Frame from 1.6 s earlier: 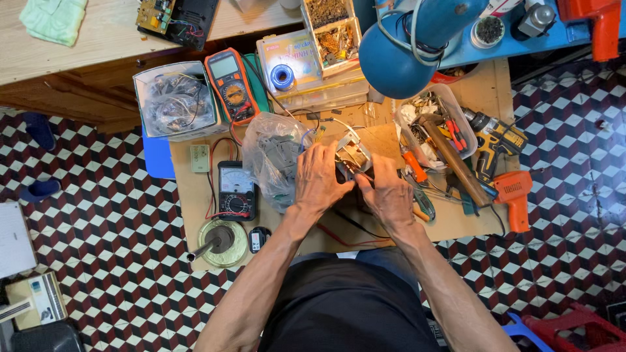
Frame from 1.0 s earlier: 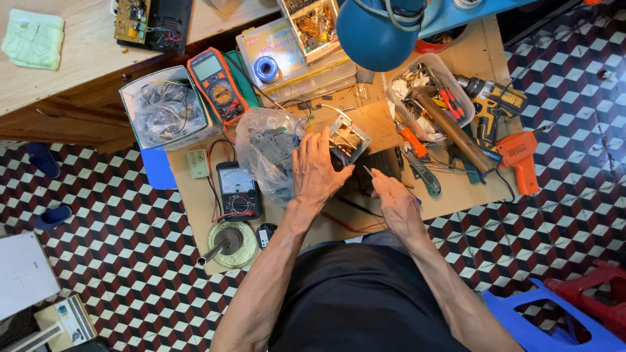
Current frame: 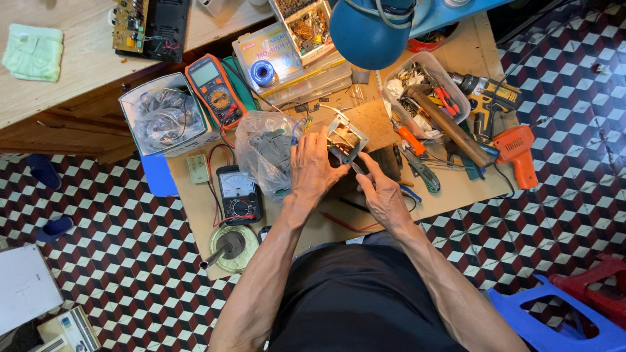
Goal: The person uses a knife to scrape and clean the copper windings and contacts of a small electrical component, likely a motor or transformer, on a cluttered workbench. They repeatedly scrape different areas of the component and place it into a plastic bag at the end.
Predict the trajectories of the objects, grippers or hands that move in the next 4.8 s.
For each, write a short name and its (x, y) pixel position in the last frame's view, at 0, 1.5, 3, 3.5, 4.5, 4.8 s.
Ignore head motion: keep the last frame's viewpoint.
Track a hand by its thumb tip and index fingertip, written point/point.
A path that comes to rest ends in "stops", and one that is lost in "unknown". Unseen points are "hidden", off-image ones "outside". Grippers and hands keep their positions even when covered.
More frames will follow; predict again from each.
knife with wooden handle: (359, 170) (366, 144) (368, 136) (373, 136) (382, 135) (412, 120)
left hand: (349, 165)/(324, 125) (342, 171)/(325, 125) (334, 172)/(344, 123) (338, 170)/(348, 124) (349, 172)/(334, 124) (346, 172)/(334, 129)
right hand: (361, 180)/(362, 155) (374, 143)/(370, 157) (366, 145)/(376, 146) (367, 142)/(367, 138) (388, 140)/(385, 133) (421, 133)/(418, 128)

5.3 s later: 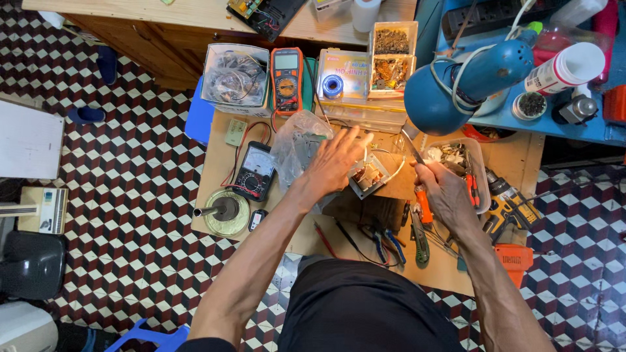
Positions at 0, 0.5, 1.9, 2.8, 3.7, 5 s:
knife with wooden handle: (417, 156) (405, 153) (398, 182) (398, 189) (397, 191) (419, 176)
left hand: (344, 172)/(369, 135) (362, 191)/(364, 156) (353, 183)/(364, 146) (355, 183)/(343, 175) (350, 183)/(343, 178) (305, 169)/(293, 159)
right hand: (421, 166)/(414, 170) (417, 161)/(410, 152) (406, 185)/(400, 193) (412, 193)/(405, 198) (409, 195)/(405, 196) (428, 185)/(420, 187)

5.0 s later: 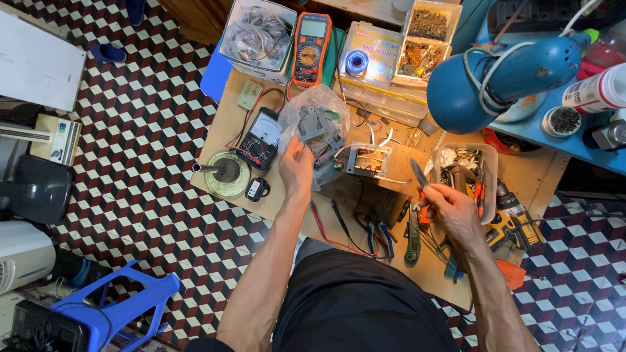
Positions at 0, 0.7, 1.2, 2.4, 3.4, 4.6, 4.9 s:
knife with wooden handle: (422, 179) (406, 184) (397, 183) (392, 216) (383, 215) (394, 188) (394, 186)
E-shaped steel lamination plate: hidden hidden hidden (354, 127) (316, 125) stops
narrow steel lamination strip: hidden hidden hidden hidden hidden (358, 160) (342, 149)
left hand: (307, 150)/(297, 139) (347, 163)/(344, 156) (355, 174)/(352, 146) (348, 113)/(349, 119) (333, 172)/(335, 133) (351, 172)/(354, 166) (334, 162)/(336, 161)
right hand: (429, 191)/(421, 191) (413, 183)/(414, 177) (401, 191)/(403, 185) (391, 227)/(386, 230) (387, 213)/(375, 211) (375, 184)/(377, 187) (376, 183)/(377, 187)

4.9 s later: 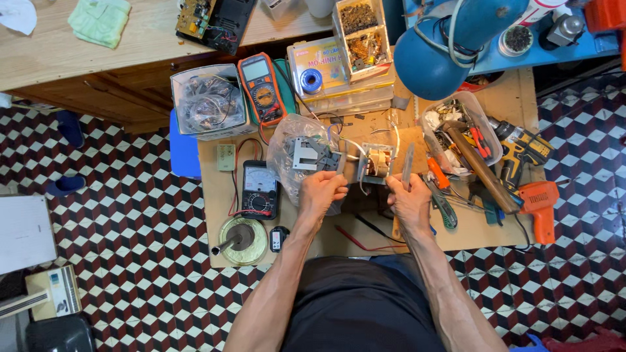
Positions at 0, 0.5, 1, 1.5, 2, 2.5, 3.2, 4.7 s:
small transformer with copper windings: (377, 163) (380, 163) (387, 157) stops
knife with wooden handle: (407, 172) (412, 172) (418, 178) (386, 191) (394, 191) (398, 185) (408, 169) (399, 236)
narrow steel lamination strip: (341, 163) (296, 153) hidden hidden hidden hidden hidden hidden
left hand: (341, 178)/(341, 175) (303, 166)/(290, 160) (390, 187)/(376, 133) (373, 182)/(376, 129) (373, 184)/(375, 129) (373, 184)/(374, 129) (369, 184)/(377, 130) (356, 186)/(359, 180)
right hand: (389, 178)/(392, 181) (396, 177)/(396, 179) (425, 182)/(419, 189) (388, 204)/(394, 182) (393, 201)/(400, 178) (395, 193)/(405, 175) (408, 175)/(402, 173) (392, 186)/(392, 187)

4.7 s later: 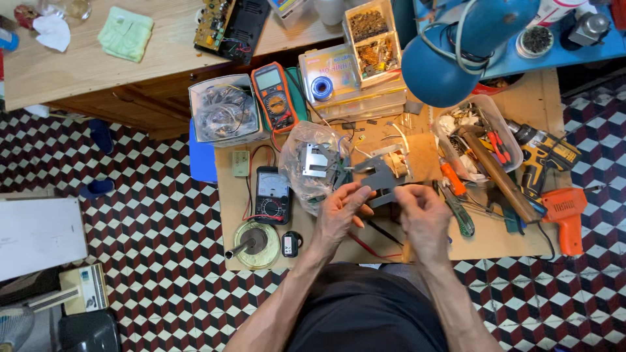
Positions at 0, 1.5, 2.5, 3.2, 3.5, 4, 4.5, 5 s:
knife with wooden handle: (407, 244) hidden (403, 167) (410, 174) (406, 170) (410, 173) (412, 164) (407, 167)
E-shaped steel lamination plate: (379, 180) (309, 163) stops
left hand: (363, 193)/(367, 187) (391, 194)/(369, 153) (396, 177)/(376, 154) (394, 176)/(376, 154) (395, 176)/(375, 153) (398, 181)/(373, 154) stops
right hand: (400, 194)/(401, 194) (414, 164)/(410, 171) (420, 174)/(415, 180) (422, 178)/(414, 185) (421, 178)/(415, 183) (416, 177)/(406, 181) (419, 170)/(406, 171) (413, 173)/(403, 178)

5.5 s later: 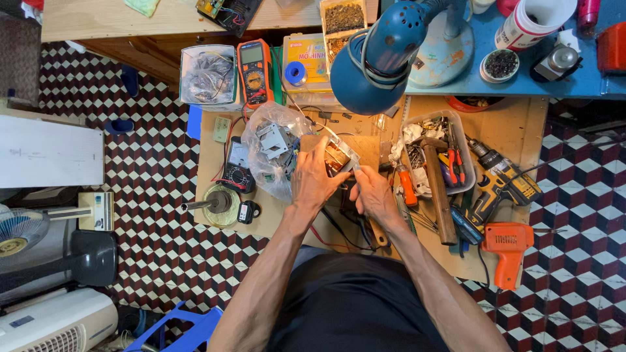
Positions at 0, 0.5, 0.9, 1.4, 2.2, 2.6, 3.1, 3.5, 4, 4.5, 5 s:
small transformer with copper windings: (339, 157) (338, 157) (339, 160) (337, 158) (337, 162) (337, 163) (335, 166) (329, 164) (344, 161) stops
knife with wooden handle: (357, 170) (353, 182) (351, 186) (345, 188) (336, 190) (328, 195) (344, 217) (358, 182) (370, 177) (374, 179) (372, 169)
E-shaped steel lamination plate: hidden hidden hidden hidden (322, 159) (321, 157) (317, 162) (313, 159) (331, 150) (258, 116) (255, 132)
left hand: (348, 176)/(325, 136) (343, 180)/(321, 138) (341, 179)/(321, 143) (343, 185)/(318, 142) (308, 163)/(317, 152) (315, 163)/(317, 161) (304, 174)/(308, 174) (300, 166)/(303, 166) (318, 151)/(322, 150) (248, 120)/(253, 117) (293, 162)/(285, 131)
right hand: (359, 171)/(349, 177) (357, 186)/(350, 193) (355, 190)/(351, 201) (347, 187)/(345, 201) (339, 192)/(334, 204) (327, 197)/(327, 208) (340, 222)/(339, 233) (349, 179)/(349, 187) (358, 171)/(360, 171) (360, 173)/(366, 172) (359, 171)/(365, 175)

